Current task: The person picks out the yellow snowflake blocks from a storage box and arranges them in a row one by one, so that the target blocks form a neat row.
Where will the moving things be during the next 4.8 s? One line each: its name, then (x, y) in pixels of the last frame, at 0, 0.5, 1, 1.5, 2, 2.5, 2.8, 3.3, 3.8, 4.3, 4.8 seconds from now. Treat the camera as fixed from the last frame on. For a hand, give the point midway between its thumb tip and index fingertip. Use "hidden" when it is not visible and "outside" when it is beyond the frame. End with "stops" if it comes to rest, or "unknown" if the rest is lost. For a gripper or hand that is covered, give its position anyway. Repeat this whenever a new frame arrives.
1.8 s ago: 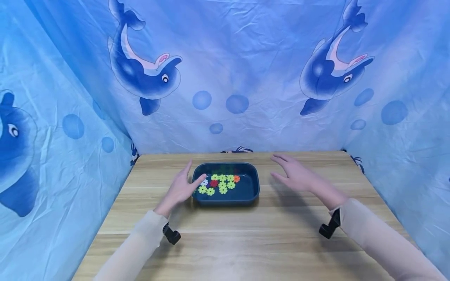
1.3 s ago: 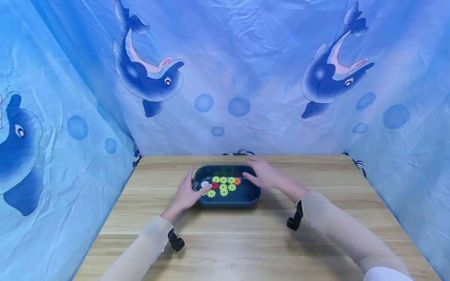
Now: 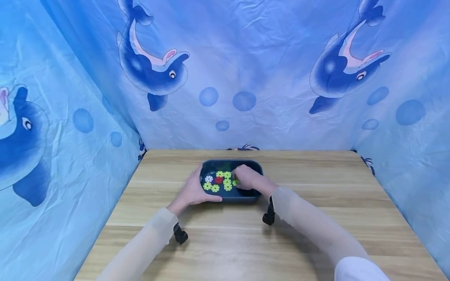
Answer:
yellow snowflake block: (236, 183) (236, 180) (250, 167) (263, 164) (268, 167) (270, 171) (270, 173) (270, 178) (269, 181) stops
right hand: (230, 185) (230, 182) (243, 169) (256, 166) (263, 169) (265, 173) (267, 176) (267, 180) (265, 184) (265, 185) (264, 178)

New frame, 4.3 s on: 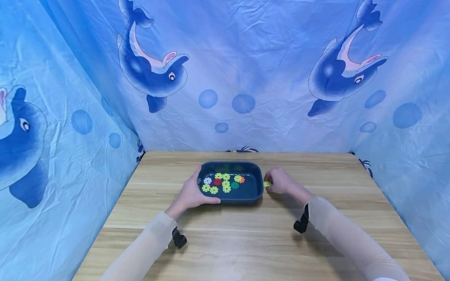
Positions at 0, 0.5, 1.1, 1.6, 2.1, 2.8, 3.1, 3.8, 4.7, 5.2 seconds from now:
yellow snowflake block: (238, 178) (238, 178) (238, 178) (238, 178) (238, 178) (236, 179) (237, 178) (237, 178) (252, 163) (271, 163)
right hand: (264, 186) (263, 180) (253, 160) (236, 164) (231, 176) (231, 182) (232, 182) (232, 182) (246, 166) (266, 167)

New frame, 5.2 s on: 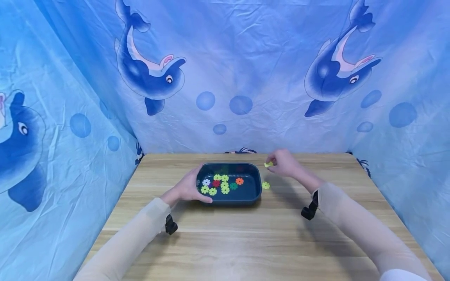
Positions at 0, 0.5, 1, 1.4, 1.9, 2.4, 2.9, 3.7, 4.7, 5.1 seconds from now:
yellow snowflake block: (269, 164) (275, 170) (275, 177) (274, 183) stops
right hand: (264, 168) (270, 173) (272, 180) (271, 185) (271, 188) (271, 188) (271, 169) (241, 167) (220, 187) (218, 193)

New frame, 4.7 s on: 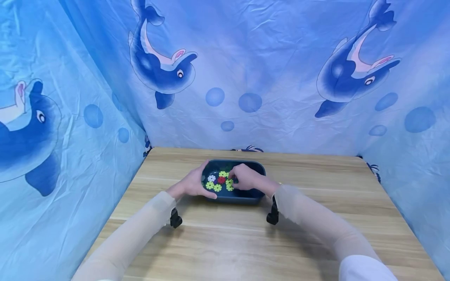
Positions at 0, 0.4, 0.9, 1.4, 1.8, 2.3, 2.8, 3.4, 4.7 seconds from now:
yellow snowflake block: (230, 187) (230, 186) (230, 187) (237, 177) (246, 169) (262, 166) (277, 167) (287, 174) (288, 186)
right hand: (226, 184) (224, 190) (223, 189) (230, 179) (240, 172) (257, 167) (273, 168) (283, 176) (284, 188)

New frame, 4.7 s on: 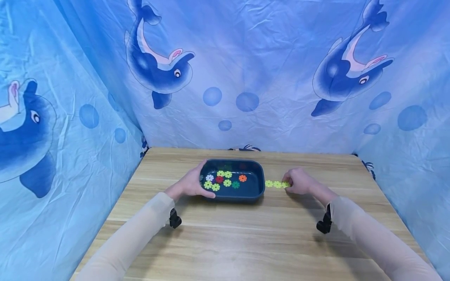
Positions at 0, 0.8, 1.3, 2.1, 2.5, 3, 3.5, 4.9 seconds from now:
yellow snowflake block: (227, 183) (227, 183) (227, 183) (227, 183) (227, 183) (227, 183) (226, 182) (233, 172)
right hand: (282, 187) (279, 175) (262, 165) (236, 168) (227, 175) (222, 180) (220, 183) (226, 176)

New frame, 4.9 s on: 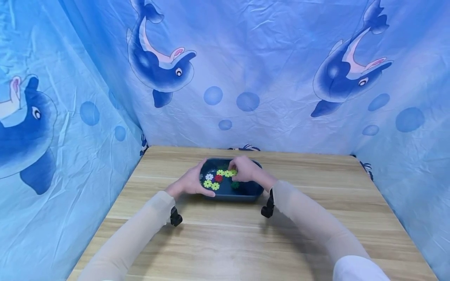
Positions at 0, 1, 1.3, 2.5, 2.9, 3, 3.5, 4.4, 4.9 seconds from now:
yellow snowflake block: (233, 172) (255, 164) (262, 161) (290, 170) (293, 175) (293, 178) (292, 184) stops
right hand: (226, 175) (250, 166) (256, 165) (285, 173) (289, 178) (290, 181) (290, 185) (286, 179) (278, 168)

